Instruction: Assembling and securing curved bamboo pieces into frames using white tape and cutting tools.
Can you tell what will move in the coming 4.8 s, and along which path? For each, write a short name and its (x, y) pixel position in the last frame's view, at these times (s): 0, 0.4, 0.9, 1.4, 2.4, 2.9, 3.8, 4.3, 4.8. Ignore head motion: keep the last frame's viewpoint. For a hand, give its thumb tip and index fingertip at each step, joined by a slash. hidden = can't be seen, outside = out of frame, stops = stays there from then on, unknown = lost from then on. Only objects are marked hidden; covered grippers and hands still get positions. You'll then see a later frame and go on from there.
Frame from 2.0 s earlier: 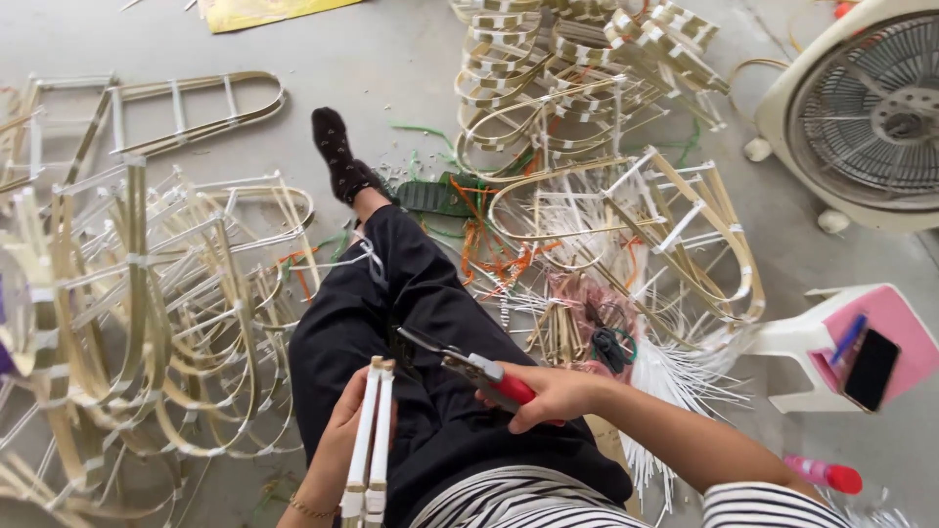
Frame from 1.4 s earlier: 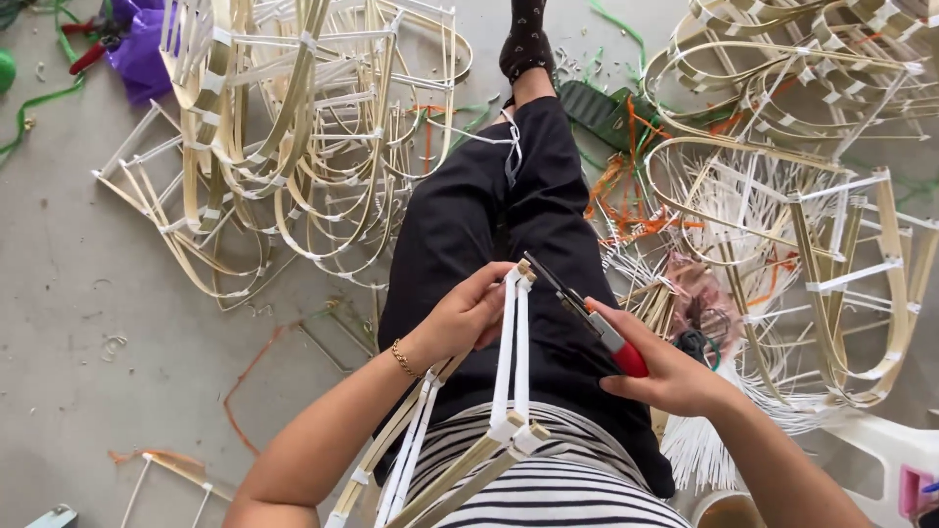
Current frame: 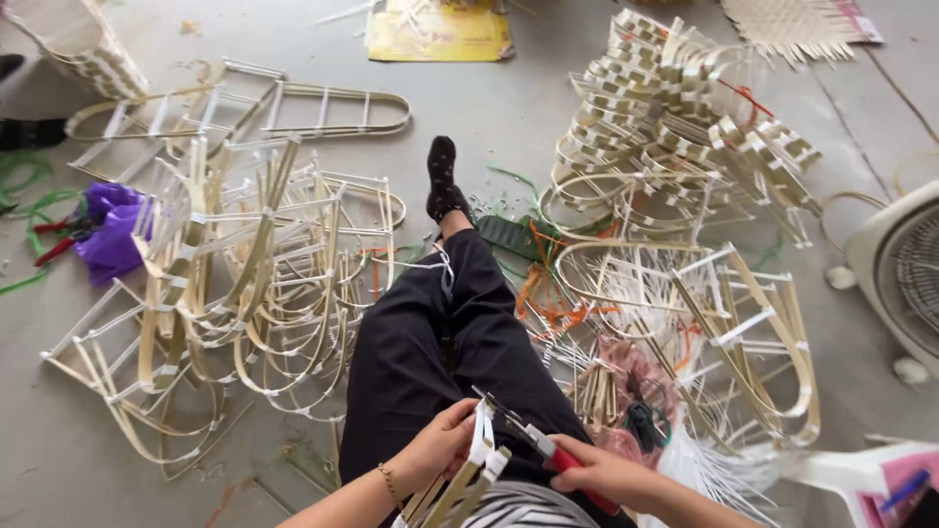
U-shaped bamboo frame with white tape: (455, 484) (473, 486) (478, 491) (377, 444) (391, 523) outside outside (444, 518) (359, 295)
red-handled pruning shears: (543, 444) (543, 451) (546, 429) (544, 341) (531, 440) (524, 419) (536, 447) (529, 431) (501, 460)
left hand: (478, 415)/(494, 416) (495, 424)/(510, 426) (497, 424)/(507, 421) (370, 294)/(366, 280) (437, 378)/(438, 397) (448, 404)/(448, 424) (475, 428)/(476, 447) (470, 428)/(478, 439) (246, 177)/(270, 185)
right hand: (553, 486)/(540, 449) (549, 483)/(547, 467) (548, 456)/(551, 448) (509, 372)/(512, 352) (536, 479)/(530, 435) (528, 462)/(525, 426) (546, 502)/(532, 449) (538, 473)/(544, 463) (526, 484)/(513, 423)

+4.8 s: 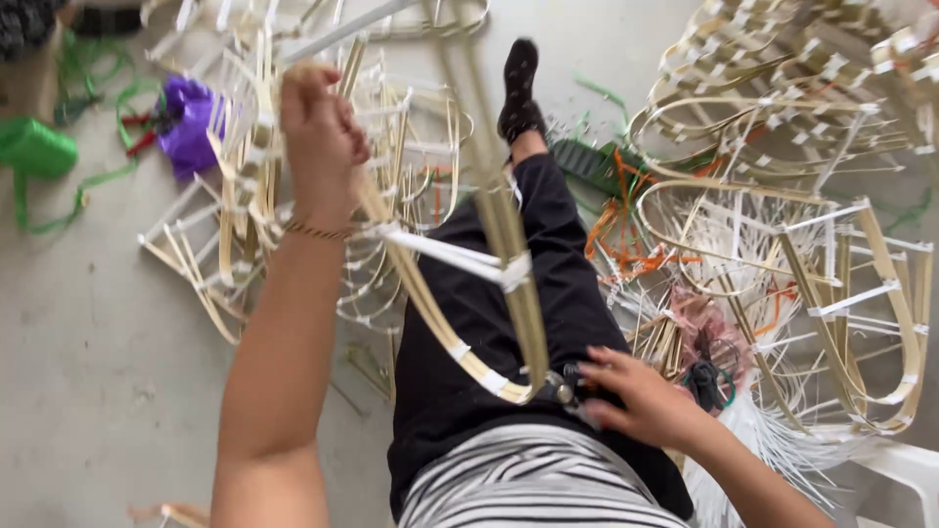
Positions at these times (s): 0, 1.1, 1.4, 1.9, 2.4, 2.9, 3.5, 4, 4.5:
U-shaped bamboo frame with white tape: (433, 213) (544, 235) (553, 225) (554, 213) (496, 204) (571, 235) (585, 278) (471, 316) (511, 325)
red-handled pruning shears: (569, 390) (591, 398) stops
dark grey cloth wad: (704, 383) (704, 383) (704, 383) (704, 383) (694, 368) (708, 318) (599, 304) (545, 308) (604, 249)
left hand: (311, 67)/(337, 78) (467, 311)/(470, 273) (471, 333)/(473, 298) (465, 302)/(455, 267) (494, 321)/(502, 304) (543, 339)/(552, 319) (502, 363)/(518, 345) (514, 339)/(526, 358) (517, 356)/(520, 371)
right hand: (590, 414)/(582, 354) (608, 312)/(595, 283) (611, 307)/(598, 274) (604, 320)/(602, 276) (694, 362)/(712, 350) (709, 323)/(700, 299) (581, 303)/(580, 281) (530, 314)/(536, 281) (578, 245)/(585, 237)

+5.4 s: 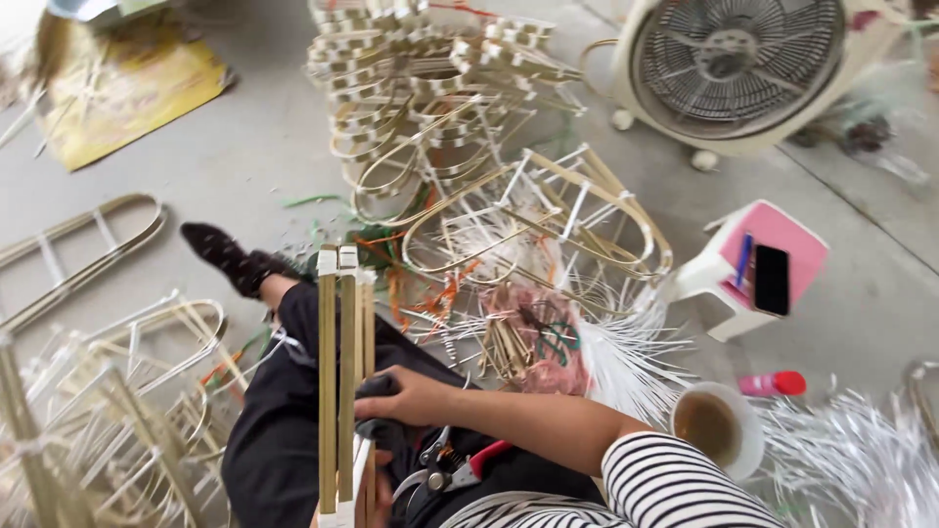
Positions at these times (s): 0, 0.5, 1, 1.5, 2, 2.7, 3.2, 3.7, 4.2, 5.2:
U-shaped bamboo frame with white tape: (346, 411) (365, 411) (386, 412) (408, 413) (457, 288) (115, 403) outside stops
dark grey cloth wad: (377, 392) (370, 392) (384, 344) (389, 368) (375, 375) (452, 340) (512, 349) (514, 362) stops
U-shaped bamboo frame with white tape: (477, 227) (477, 227) (477, 227) (477, 227) (477, 227) (477, 227) (477, 227) (478, 224) (495, 257) (403, 280)
right hand: (356, 418)/(356, 420) (349, 412)/(346, 391) (363, 363)/(364, 355) (386, 382)/(401, 351) (396, 372)/(393, 365) (459, 337)/(462, 326) (516, 338)/(515, 319) (474, 286)/(469, 263) (513, 298)/(514, 295) (497, 257)/(474, 271)

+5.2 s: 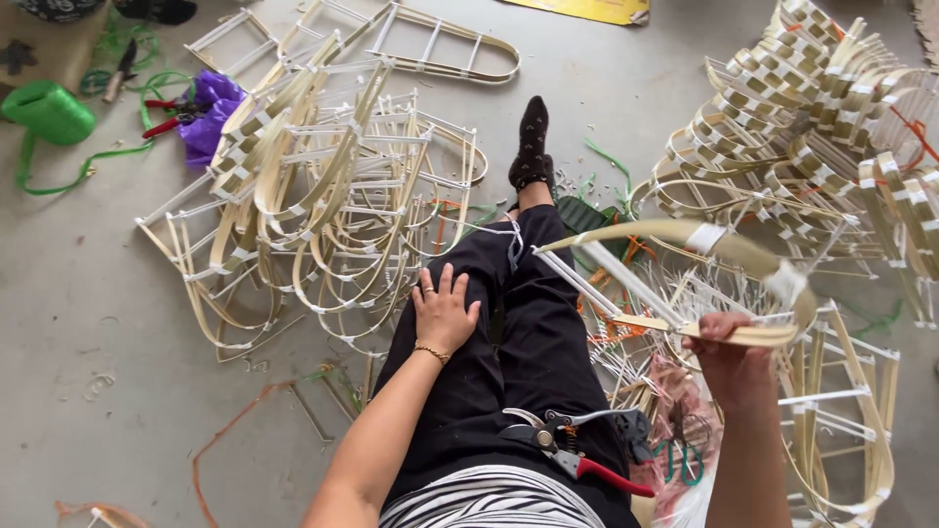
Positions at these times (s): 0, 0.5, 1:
U-shaped bamboo frame with white tape: (675, 282) (620, 373) (593, 387)
right hand: (769, 349)/(727, 337) (711, 402)/(694, 373) (713, 409)/(676, 387)

